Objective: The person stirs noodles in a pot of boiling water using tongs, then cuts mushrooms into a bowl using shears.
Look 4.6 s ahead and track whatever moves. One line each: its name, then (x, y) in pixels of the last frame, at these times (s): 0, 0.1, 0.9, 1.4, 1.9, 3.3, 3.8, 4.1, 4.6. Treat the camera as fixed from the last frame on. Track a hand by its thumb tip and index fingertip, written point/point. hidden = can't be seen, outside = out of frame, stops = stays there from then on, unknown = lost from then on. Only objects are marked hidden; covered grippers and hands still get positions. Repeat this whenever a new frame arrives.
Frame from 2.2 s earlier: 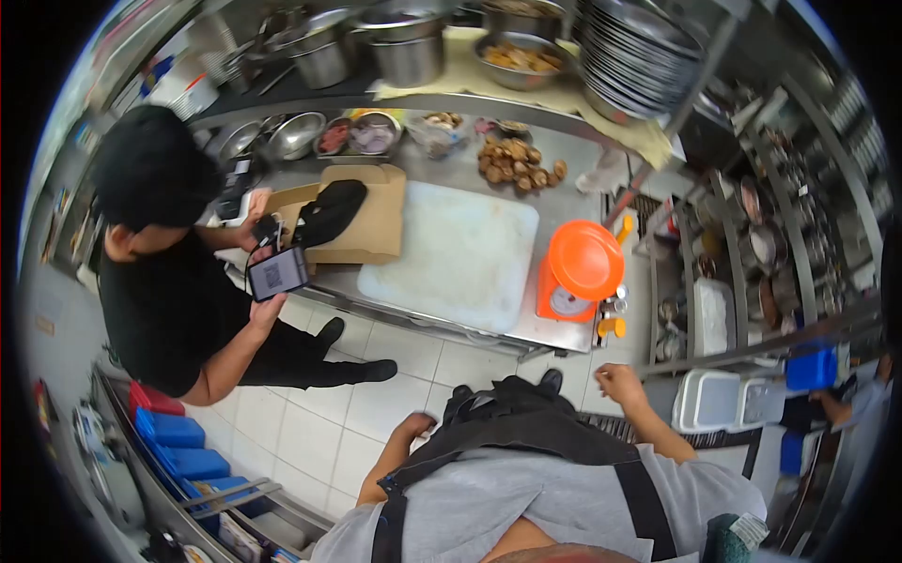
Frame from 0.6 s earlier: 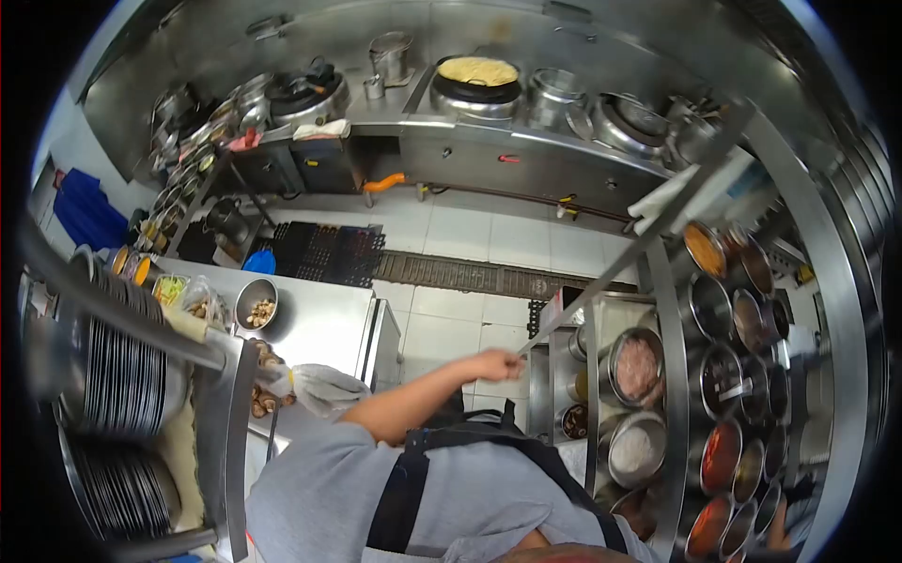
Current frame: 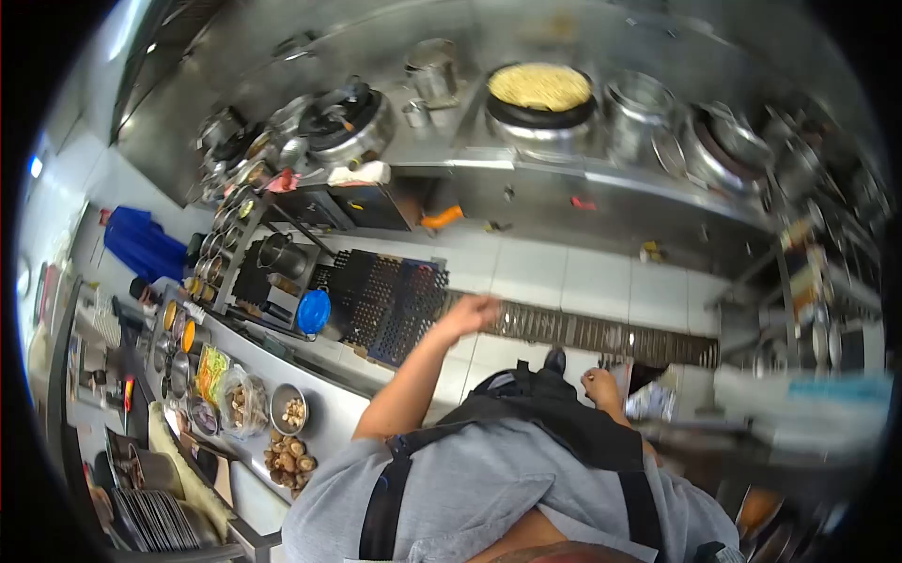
metal tongs: hidden hidden (421, 90) (422, 94) (524, 53) (562, 77) (538, 67) (540, 67) (576, 85)
left hand: (499, 313)/(500, 301) (490, 315)/(489, 307) (425, 118)/(429, 125) (416, 105)/(415, 108) (517, 80)/(512, 77) (466, 264)/(467, 267) (465, 231)/(465, 233) (471, 261)/(475, 262) (472, 237)/(472, 240)
right hand: (581, 373)/(584, 371) (565, 305)/(564, 303) (470, 38)/(466, 34) (536, 127)/(537, 128) (519, 75)/(518, 79) (566, 81)/(567, 80) (548, 70)/(545, 68) (560, 72)/(554, 69) (588, 86)/(591, 86)

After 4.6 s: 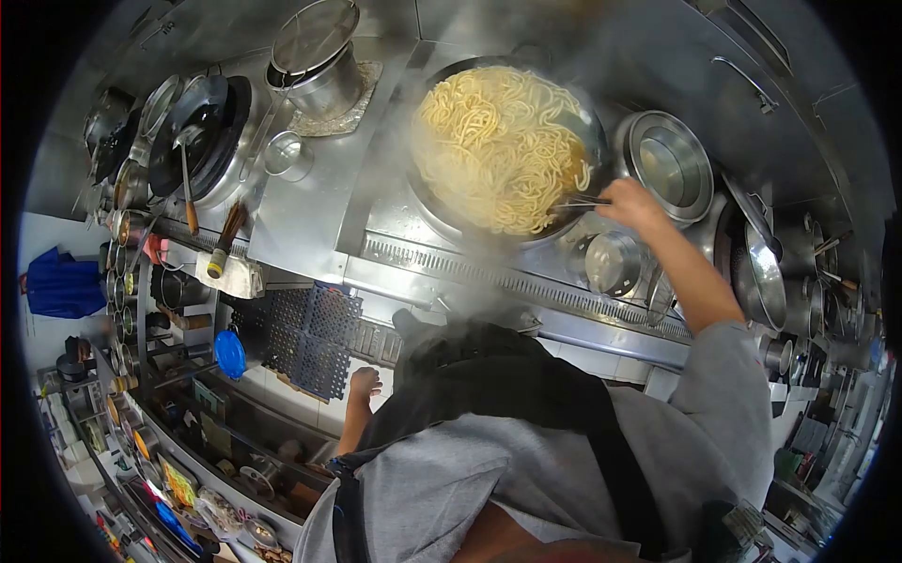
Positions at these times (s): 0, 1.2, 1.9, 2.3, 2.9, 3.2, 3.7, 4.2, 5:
metal tongs: (578, 204) (525, 96) (474, 153) (559, 150) (566, 93) (511, 88) (495, 123) (504, 100) (541, 177)
left hand: (376, 369)/(377, 367) (372, 377)/(372, 373) (377, 387)/(379, 384) (372, 371)/(373, 367) (365, 390)/(366, 387) (379, 395)/(378, 393) (375, 376)/(373, 371) (374, 390)/(374, 386) (378, 376)/(377, 372)
right hand: (600, 207)/(604, 197) (535, 99)/(539, 90) (495, 161)/(491, 157) (587, 158)/(585, 147) (568, 96)/(572, 95) (517, 96)/(519, 95) (527, 120)/(525, 114) (506, 95)/(512, 94) (576, 184)/(579, 178)

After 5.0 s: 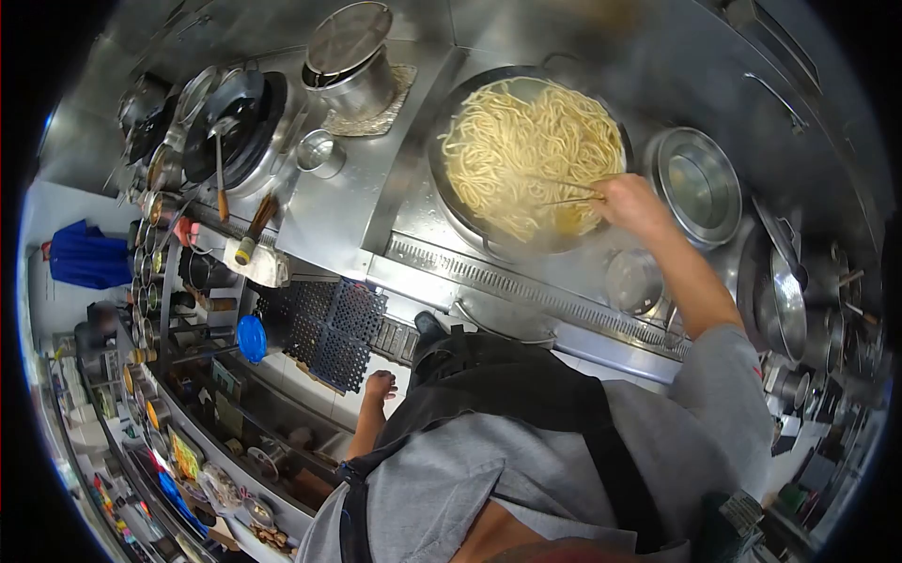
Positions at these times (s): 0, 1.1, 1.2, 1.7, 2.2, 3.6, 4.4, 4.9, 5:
metal tongs: (561, 190) (566, 158) (570, 152) (589, 123) (630, 168) (593, 190) (409, 186) (309, 161) (303, 171)
yellow noodles: (531, 158) (529, 159) (528, 161) (521, 157) (527, 160) (524, 163) (366, 181) stops
left hand: (393, 374)/(393, 369) (391, 391)/(394, 392) (389, 387)/(393, 387) (390, 367)/(392, 364) (388, 374)/(392, 373) (396, 365)/(396, 365) (357, 366)/(360, 367) (348, 462)/(346, 459) (361, 470)/(364, 468)
right hand: (597, 199)/(600, 194) (569, 157)/(576, 153) (574, 154)/(580, 150) (609, 127)/(612, 118) (645, 171)/(648, 169) (615, 192)/(618, 183) (438, 214)/(445, 206) (311, 162)/(322, 149) (302, 191)/(311, 172)

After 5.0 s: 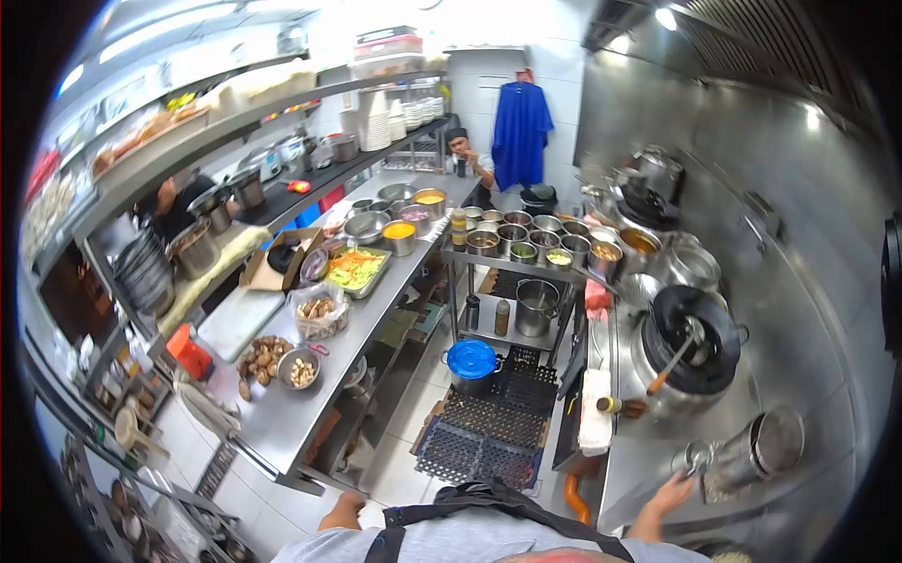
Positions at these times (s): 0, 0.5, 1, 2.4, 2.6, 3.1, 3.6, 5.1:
pink-handled shears: (317, 349) (317, 349) (317, 349) (317, 349) (326, 346) (336, 349) (335, 343) (317, 368)
large brown mushroom: (245, 391) (245, 391) (245, 391) (256, 378) (269, 366) (284, 361) (283, 363) (289, 374)
left hand: (362, 507)/(362, 506) (403, 506)/(403, 510) (381, 505)/(384, 508) (250, 377)/(249, 375) (262, 365)/(263, 362) (275, 360)/(278, 358) (276, 363)/(277, 359) (285, 364)/(290, 368)
right hand: (678, 469)/(691, 470) (429, 397)/(424, 383) (336, 321)/(328, 316) (326, 346)/(326, 341) (331, 349)/(329, 341) (349, 354)/(344, 344) (336, 359)/(337, 349) (322, 374)/(321, 365)

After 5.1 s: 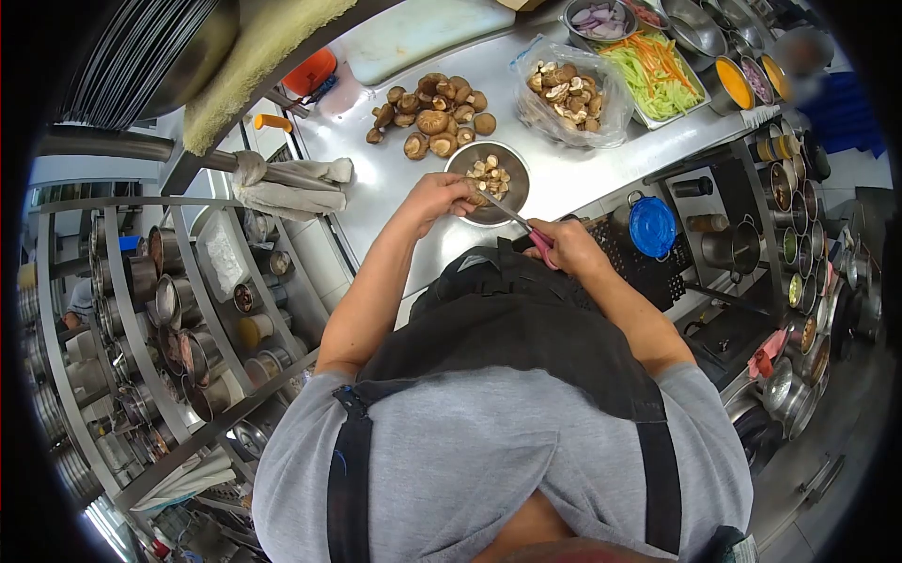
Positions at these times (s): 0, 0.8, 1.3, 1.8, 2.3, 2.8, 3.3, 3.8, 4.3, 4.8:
pink-handled shears: (521, 224) (515, 223) (519, 216) (547, 211) (578, 174) (586, 147) (598, 145) (590, 186) (525, 202) (510, 181)
large brown mushroom: (467, 197) (480, 206) (478, 203) (527, 146) (564, 112) (573, 103) hidden hidden hidden hidden
medium brown mushroom: (416, 146) (416, 146) (416, 146) (416, 146) (416, 146) (416, 146) (416, 146) (416, 146) (414, 152) (438, 167)
left hand: (471, 183)/(475, 186) (482, 188)/(483, 195) (474, 197)/(475, 188) (519, 146)/(514, 127) (556, 112)/(550, 100) (565, 97)/(560, 91) (543, 70)/(535, 56) (381, 137)/(378, 128) (412, 148)/(402, 146) (439, 146)/(441, 153)
right hand: (525, 248)/(531, 225) (516, 246)/(522, 223) (520, 244)/(528, 216) (535, 242)/(541, 195) (566, 199)/(572, 174) (576, 160)/(579, 149) (585, 163)/(592, 149) (570, 210)/(584, 185) (526, 229)/(536, 193) (555, 199)/(526, 165)

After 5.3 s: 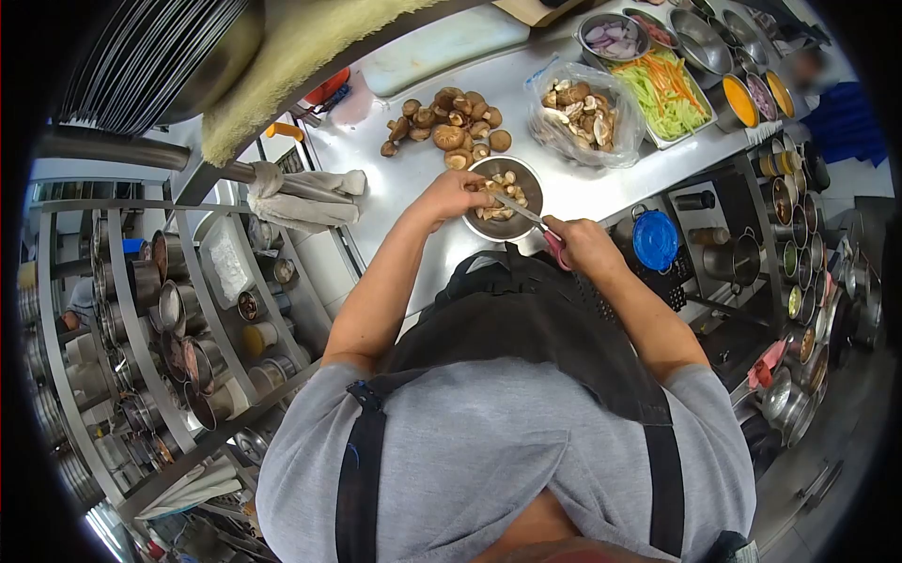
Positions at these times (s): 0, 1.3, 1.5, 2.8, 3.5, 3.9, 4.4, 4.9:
pink-handled shears: (537, 222) (538, 234) (536, 230) (564, 216) (609, 180) (631, 171) (594, 205) (515, 202)
medium brown mushroom: (483, 196) (491, 205) (494, 204) (544, 156) (589, 125) hidden hidden hidden
small brown mushroom: (388, 148) (388, 148) (388, 148) (388, 148) (388, 148) (388, 148) (387, 151) (457, 166)
left hand: (489, 198)/(488, 184) (494, 198)/(491, 206) (492, 196)/(494, 200) (533, 159)/(530, 146) (579, 118)/(574, 121) (577, 97)/(571, 83) (375, 142)/(370, 135) (447, 163)/(454, 160)
right hand: (558, 236)/(547, 216) (542, 260)/(549, 239) (538, 261)/(546, 236) (554, 243)/(558, 210) (597, 188)/(599, 173) (614, 180)/(620, 163) (581, 237)/(597, 202) (519, 238)/(530, 196)

